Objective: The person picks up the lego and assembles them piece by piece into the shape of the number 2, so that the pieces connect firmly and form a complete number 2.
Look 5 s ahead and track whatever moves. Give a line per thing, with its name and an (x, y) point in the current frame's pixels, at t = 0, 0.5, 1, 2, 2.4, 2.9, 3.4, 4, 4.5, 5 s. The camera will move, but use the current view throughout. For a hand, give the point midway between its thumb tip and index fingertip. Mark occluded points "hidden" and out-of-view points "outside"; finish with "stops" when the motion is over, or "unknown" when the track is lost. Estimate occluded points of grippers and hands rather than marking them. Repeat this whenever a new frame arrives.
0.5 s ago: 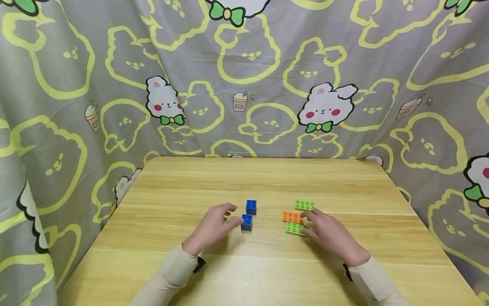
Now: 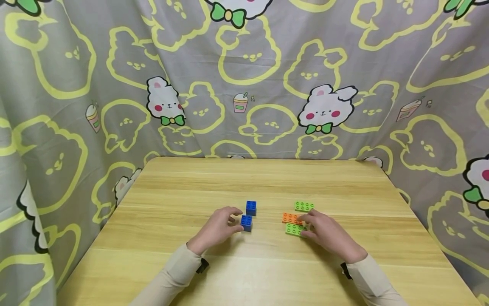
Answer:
lime green flat brick: (296, 229) (296, 230) (294, 231) (285, 232) (279, 231) (275, 231) (273, 231) stops
left hand: (244, 222) (244, 221) (244, 222) (245, 225) (246, 224) (247, 226) (249, 227) (250, 227) (254, 224) (255, 225)
right hand: (301, 229) (299, 233) (298, 234) (289, 233) (282, 233) (277, 233) stops

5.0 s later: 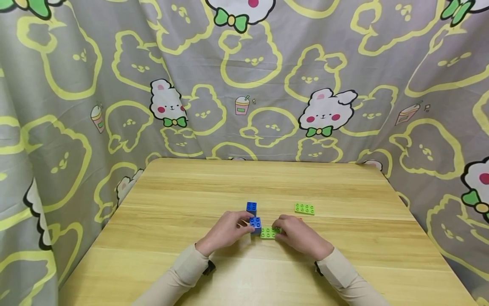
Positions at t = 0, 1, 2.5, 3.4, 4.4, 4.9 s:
left hand: (256, 225) (260, 230) (263, 232) stops
right hand: (274, 235) (273, 237) (272, 237) (272, 238) (267, 230) (263, 231)

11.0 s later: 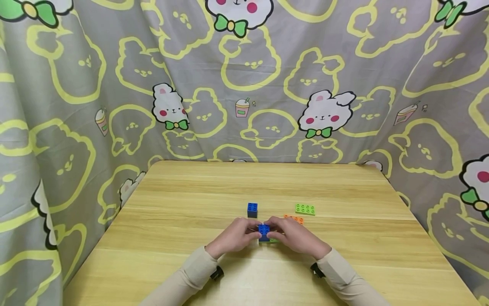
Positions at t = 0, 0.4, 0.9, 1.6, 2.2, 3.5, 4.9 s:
right hand: (264, 233) (264, 233) (265, 233) (272, 222) (286, 213) (298, 223) (297, 221)

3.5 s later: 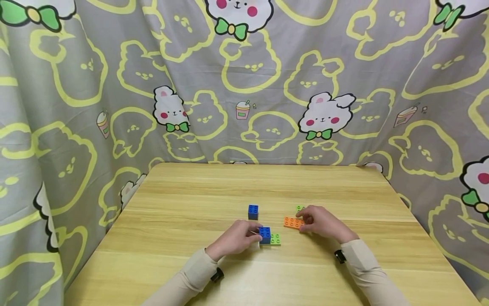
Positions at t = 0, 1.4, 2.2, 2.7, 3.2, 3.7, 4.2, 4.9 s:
orange flat brick: (294, 223) (294, 221) (289, 217) (285, 217) (280, 218) (276, 223) (272, 226) (271, 229)
left hand: (264, 235) (264, 234) (264, 234) (263, 225) (265, 220) (266, 223) (266, 227) (265, 232)
right hand: (299, 225) (297, 223) (293, 221) (290, 219) (284, 221) (280, 226) (277, 230) (275, 233)

